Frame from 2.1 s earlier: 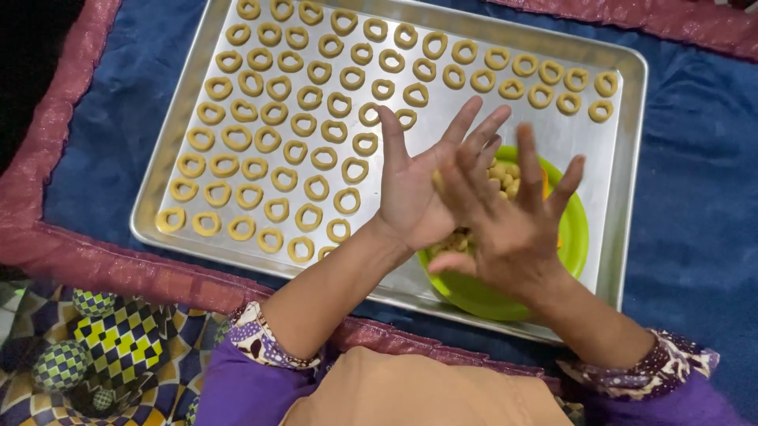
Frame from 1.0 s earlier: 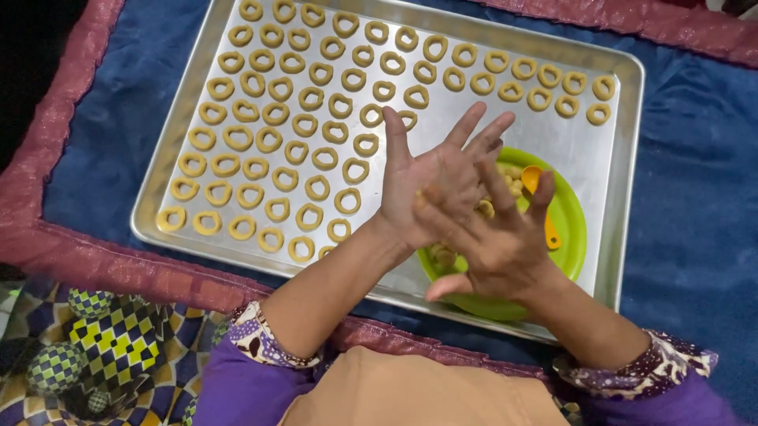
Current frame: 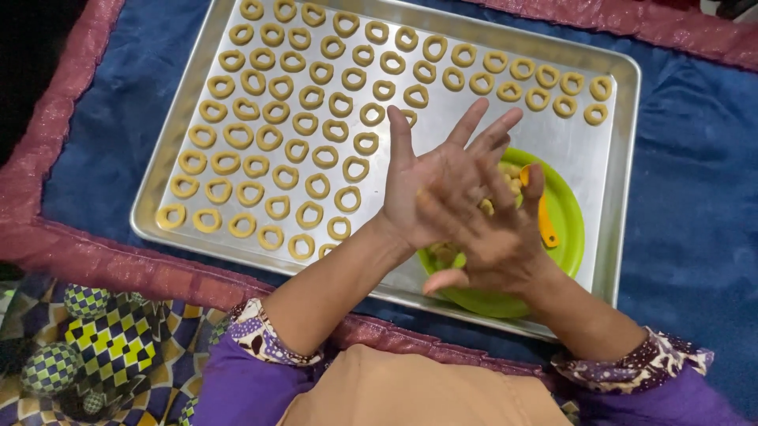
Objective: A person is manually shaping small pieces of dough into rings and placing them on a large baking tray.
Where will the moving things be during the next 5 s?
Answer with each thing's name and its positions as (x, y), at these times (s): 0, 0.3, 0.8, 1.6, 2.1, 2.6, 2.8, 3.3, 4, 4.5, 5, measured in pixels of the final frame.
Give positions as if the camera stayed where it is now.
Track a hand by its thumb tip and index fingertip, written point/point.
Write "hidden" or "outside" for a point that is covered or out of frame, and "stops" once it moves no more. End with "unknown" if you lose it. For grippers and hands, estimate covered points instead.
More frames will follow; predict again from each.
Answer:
small yellow dough piece: (430, 199) (424, 206) (425, 196) (505, 143) (472, 153) (471, 133) (461, 133) (395, 131) (392, 147) stops
left hand: (389, 106)/(483, 101) (392, 104)/(482, 101) (388, 102)/(484, 96) (506, 152)/(506, 138) (466, 125)/(458, 114) (459, 135)/(467, 119) (450, 131)/(458, 113) (384, 126)/(385, 116) (380, 127)/(386, 107) (431, 97)/(424, 54) (411, 112)/(481, 95)
right hand: (415, 286)/(414, 195) (410, 297)/(408, 205) (415, 277)/(410, 191) (538, 143)/(508, 125) (499, 168)/(500, 154) (483, 127)/(489, 113) (467, 122)/(475, 109) (407, 125)/(404, 121) (414, 131)/(410, 122) (455, 206)/(437, 196) (423, 247)/(432, 198)

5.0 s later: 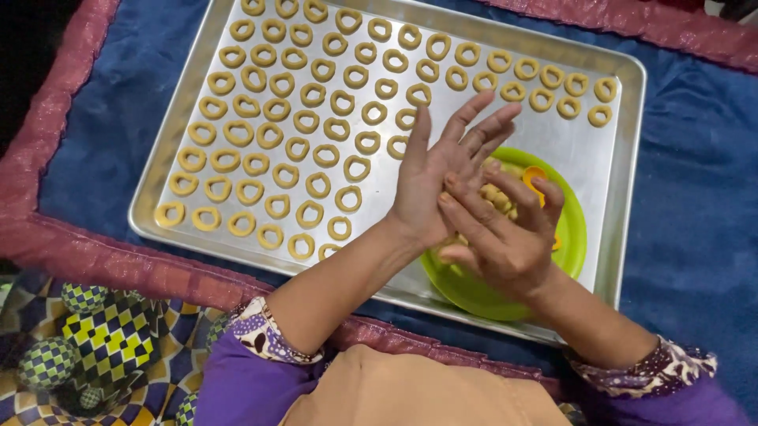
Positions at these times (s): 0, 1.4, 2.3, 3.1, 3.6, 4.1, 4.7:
small yellow dough piece: (457, 186) (370, 122) (452, 169) (449, 183) (448, 189) (430, 202) (431, 194)
left hand: (421, 110)/(492, 95) (312, 71)/(365, 35) (372, 105)/(481, 77) (383, 108)/(487, 93) (379, 109)/(482, 98) (390, 106)/(477, 101) (382, 110)/(480, 96)
right hand: (431, 246)/(441, 198) (418, 105)/(424, 111) (434, 250)/(458, 145) (425, 249)/(448, 152) (426, 247)/(444, 154) (417, 297)/(416, 202) (410, 282)/(416, 185)

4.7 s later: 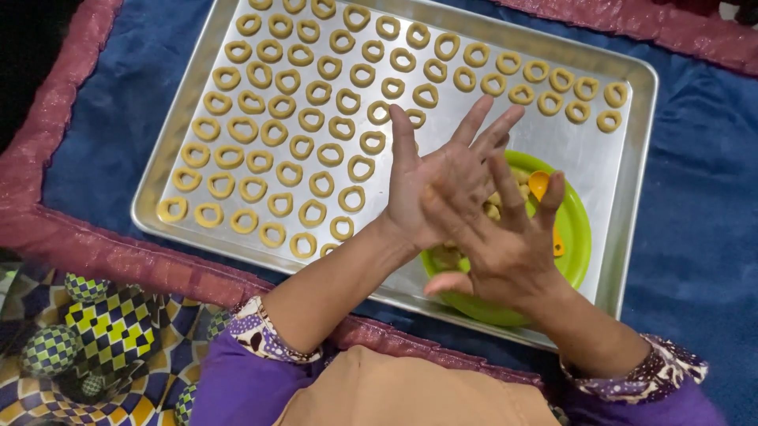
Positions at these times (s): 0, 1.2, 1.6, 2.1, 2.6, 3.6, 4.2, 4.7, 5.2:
small yellow dough piece: (436, 199) (441, 191) (477, 179) (533, 162) (489, 154) (429, 146) (396, 167) (388, 173) (388, 173)
left hand: (388, 112)/(489, 100) (395, 101)/(504, 90) (427, 118)/(523, 106) (521, 168)/(523, 160) (487, 128)/(481, 112) (425, 135)/(435, 113) (396, 162)/(396, 150) (408, 122)/(406, 96) (463, 95)/(548, 96)
right hand: (413, 287)/(421, 190) (422, 278)/(429, 181) (466, 193)/(467, 187) (537, 157)/(525, 127) (513, 173)/(519, 154) (441, 133)/(443, 121) (407, 158)/(410, 152) (461, 200)/(453, 197) (476, 194)/(484, 179)

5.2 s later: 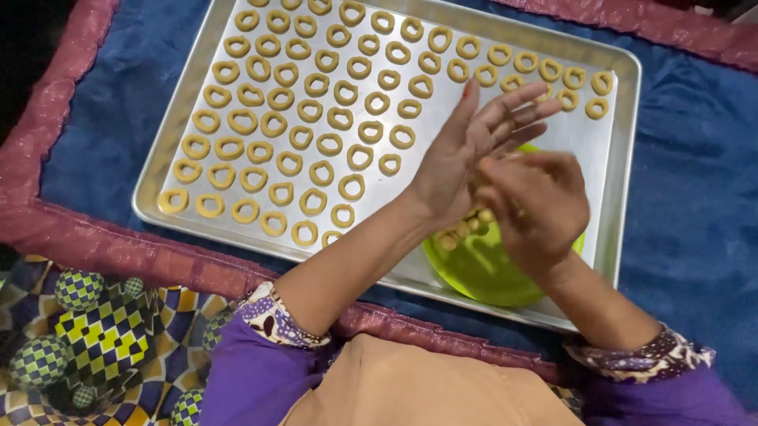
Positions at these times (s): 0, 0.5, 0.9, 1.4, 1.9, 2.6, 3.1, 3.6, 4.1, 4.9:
small yellow dough piece: (478, 183) (466, 173) (450, 181) (432, 192) (437, 183) (443, 170) (439, 180) (436, 191) hidden hidden
left hand: (465, 87)/(548, 88) (394, 98)/(501, 74) (390, 98)/(486, 85) (387, 101)/(484, 86) (389, 96)/(483, 86) (388, 103)/(491, 90) (399, 96)/(485, 96) (402, 104)/(495, 99) (402, 102)/(502, 95) (432, 112)/(520, 102)
right hand: (477, 187)/(485, 171) (439, 242)/(476, 142) (409, 287)/(418, 197) (408, 288)/(420, 196) (408, 285)/(419, 194) (426, 256)/(439, 160) (414, 293)/(419, 197) (415, 277)/(425, 186) (421, 262)/(433, 170) (446, 207)/(458, 172)

